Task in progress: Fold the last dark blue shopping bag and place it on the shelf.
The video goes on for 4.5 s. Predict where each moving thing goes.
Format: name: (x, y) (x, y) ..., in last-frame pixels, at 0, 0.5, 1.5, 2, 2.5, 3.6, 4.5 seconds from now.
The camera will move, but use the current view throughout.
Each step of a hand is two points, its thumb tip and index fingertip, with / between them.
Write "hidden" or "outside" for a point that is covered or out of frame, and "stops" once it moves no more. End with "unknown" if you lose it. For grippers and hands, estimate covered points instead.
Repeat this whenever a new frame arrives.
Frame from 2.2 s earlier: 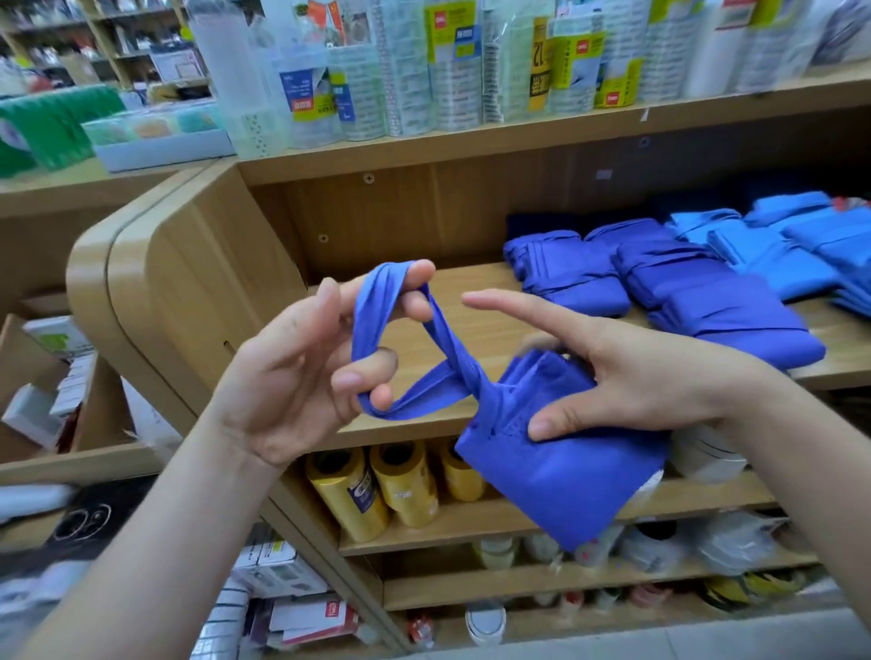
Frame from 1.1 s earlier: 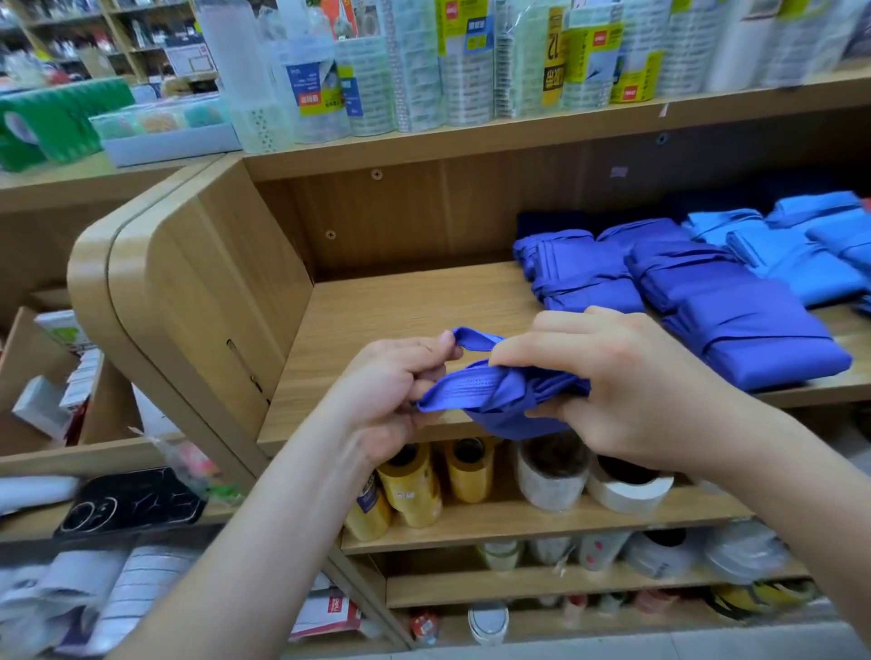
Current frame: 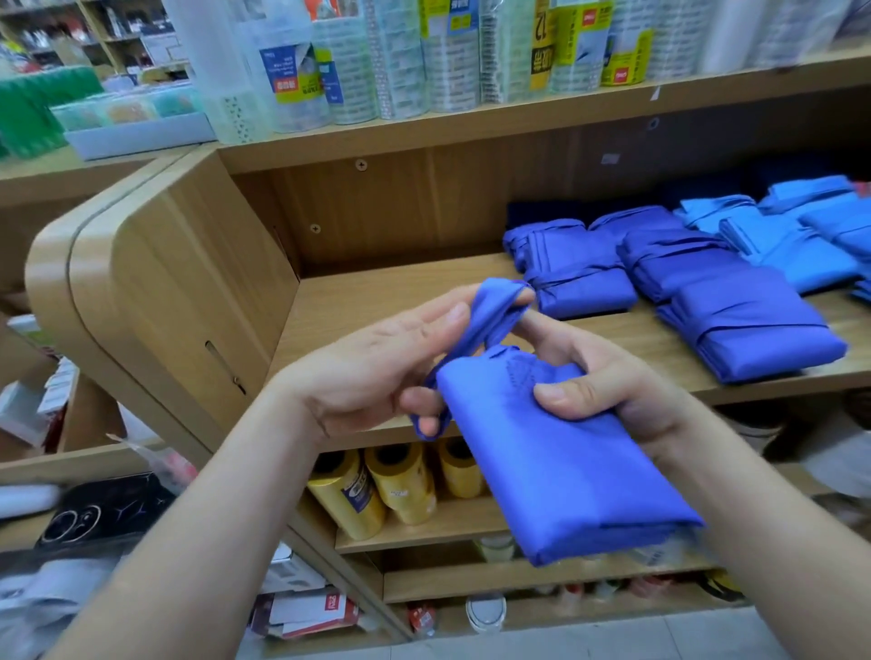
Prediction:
dark blue shopping bag: (558, 456) (531, 392) (545, 350) (559, 332) (568, 322) (571, 341) (592, 346)
left hand: (479, 308)/(527, 300) (470, 340)/(496, 298) (504, 370)/(504, 333) (541, 344)/(526, 290) (530, 342)/(532, 303) (531, 310)/(524, 292) (610, 393)/(602, 369)
right hand: (531, 418)/(451, 332) (532, 366)/(488, 341) (558, 317)/(546, 293) (569, 299)/(563, 280) (561, 311)/(575, 276) (551, 331)/(597, 287) (669, 291)/(636, 317)

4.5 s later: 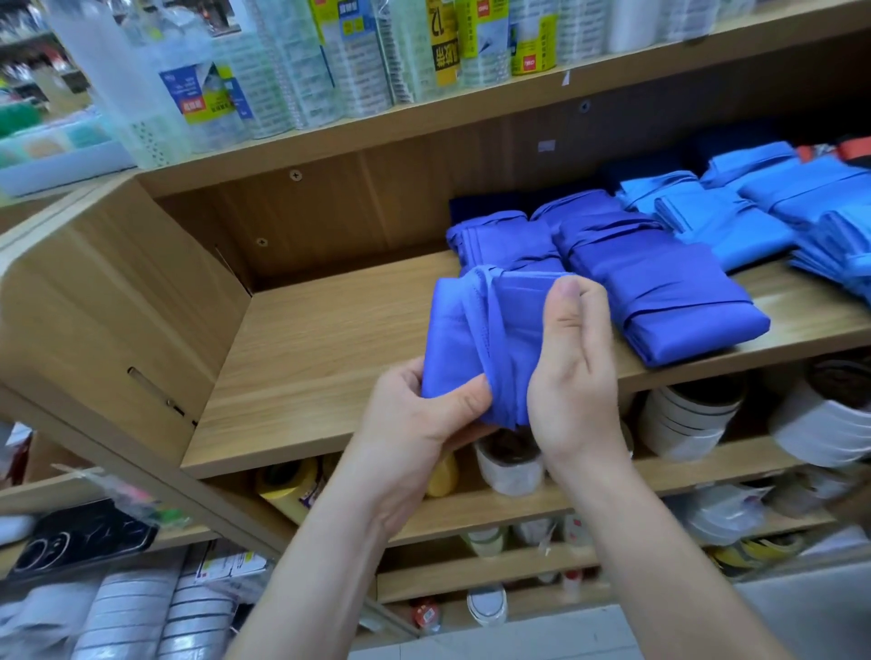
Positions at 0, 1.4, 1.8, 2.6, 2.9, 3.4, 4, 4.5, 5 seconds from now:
dark blue shopping bag: (490, 344) (526, 330) (541, 327) stops
left hand: (510, 390)/(507, 367) (481, 293)/(501, 286) (498, 273)/(495, 267) (571, 368)/(583, 362) (668, 480)/(692, 481) outside outside outside outside
right hand: (562, 283)/(537, 311) (595, 310)/(594, 258) (641, 336)/(664, 281) (839, 379)/(832, 334) outside outside outside outside outside

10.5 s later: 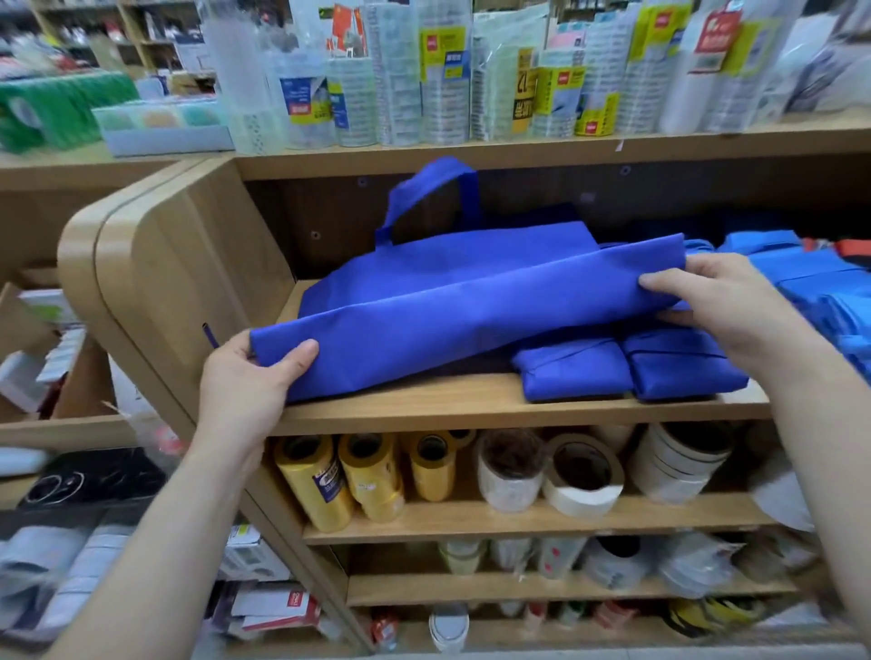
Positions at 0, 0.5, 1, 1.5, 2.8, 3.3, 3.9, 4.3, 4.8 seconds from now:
dark blue shopping bag: (456, 302) (456, 298) (452, 295) (459, 272) (487, 374) (418, 350) (439, 362) (407, 385) (367, 319)
left hand: (316, 340)/(295, 331) (308, 321)/(308, 308) (390, 381)/(374, 330) (293, 346)/(332, 298) (490, 336)/(493, 225) (366, 303)/(384, 287) (357, 422)/(386, 337) (362, 427)/(392, 402) (360, 359)/(354, 373)
right hand: (636, 279)/(627, 283) (612, 263)/(644, 292) (587, 260)/(602, 234) (620, 262)/(592, 226) (610, 271)/(626, 231) (455, 298)/(471, 225) (449, 312)/(449, 296) (421, 342)/(413, 311) (424, 346)/(404, 303)

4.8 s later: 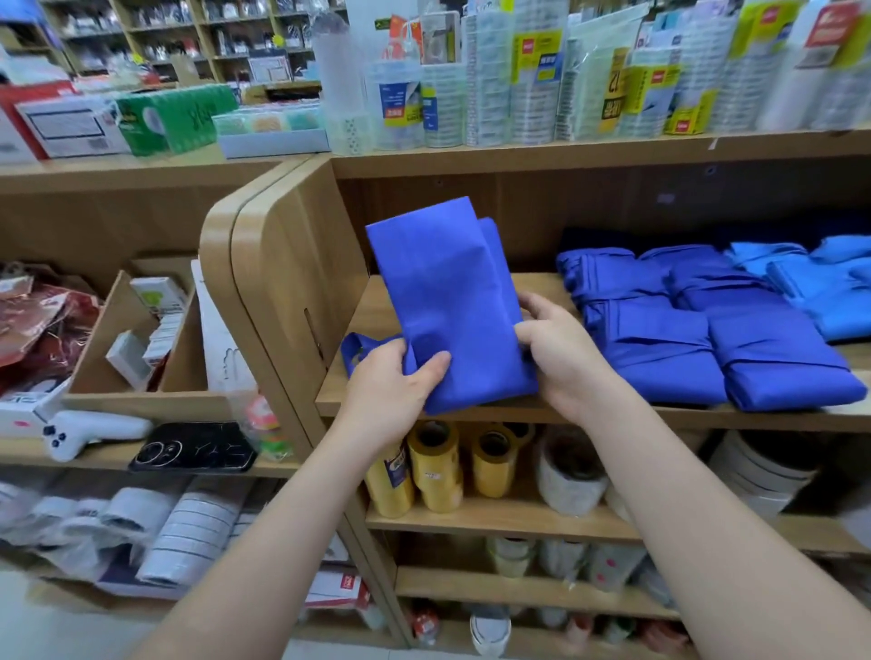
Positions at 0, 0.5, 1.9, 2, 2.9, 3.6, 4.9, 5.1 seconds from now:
dark blue shopping bag: (452, 310) (479, 326) (494, 364) (502, 360) (499, 350) (476, 328) (483, 401) (485, 400)
left hand: (445, 348)/(438, 361) (450, 328)/(404, 283) (444, 341)/(444, 260) (402, 371)/(458, 303) (452, 395)/(491, 345) (438, 329)/(427, 303) (485, 352)/(501, 324) (467, 373)/(484, 355)
right hand: (505, 338)/(485, 296) (491, 312)/(495, 280) (506, 276)/(507, 255) (518, 270)/(518, 252) (525, 259)/(531, 232) (496, 337)/(480, 289) (487, 325)/(482, 321) (518, 323)/(515, 336)

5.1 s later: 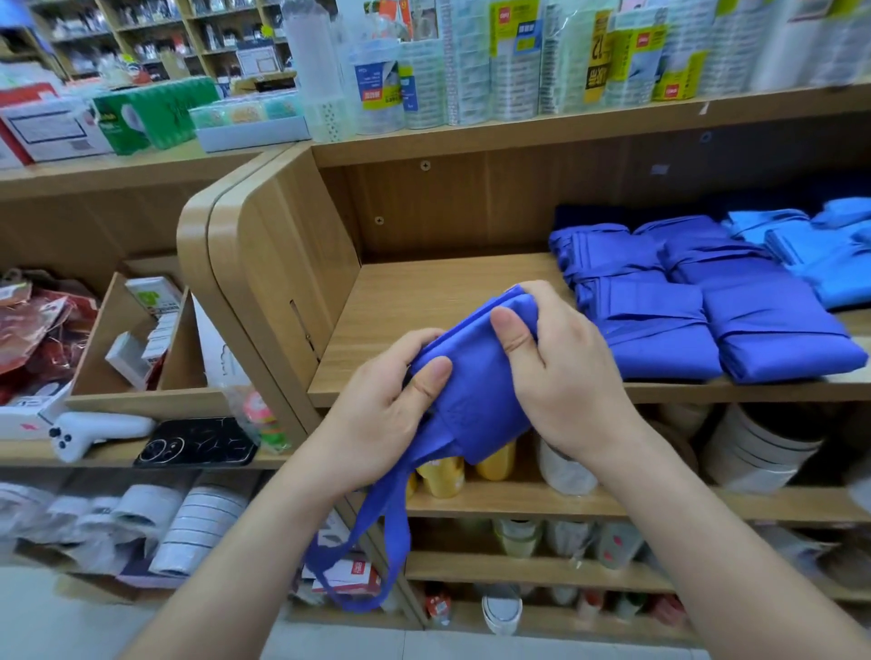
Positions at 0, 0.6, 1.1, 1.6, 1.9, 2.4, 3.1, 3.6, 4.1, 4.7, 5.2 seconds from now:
dark blue shopping bag: (470, 384) (525, 396) (583, 406) (627, 457) (629, 449) (628, 416) (636, 467) (582, 466) (637, 500) (582, 483) (591, 472)
left hand: (450, 357)/(468, 339) (407, 439)/(418, 396) (412, 473)/(413, 462) (371, 365)/(389, 318) (523, 410)/(525, 370) (512, 464)/(485, 438) (403, 292)/(419, 249) (443, 341)/(421, 201) (485, 451)/(496, 423) (429, 329)/(508, 294) (429, 340)/(493, 325)
right hand: (499, 304)/(498, 318) (509, 399)/(546, 378) (576, 416)/(606, 379) (605, 432)/(621, 427) (600, 438)/(660, 422) (658, 442)/(666, 423) (613, 475)/(573, 366) (568, 451)/(506, 425) (610, 475)/(526, 465) (572, 491)/(522, 356) (570, 462)/(517, 412)

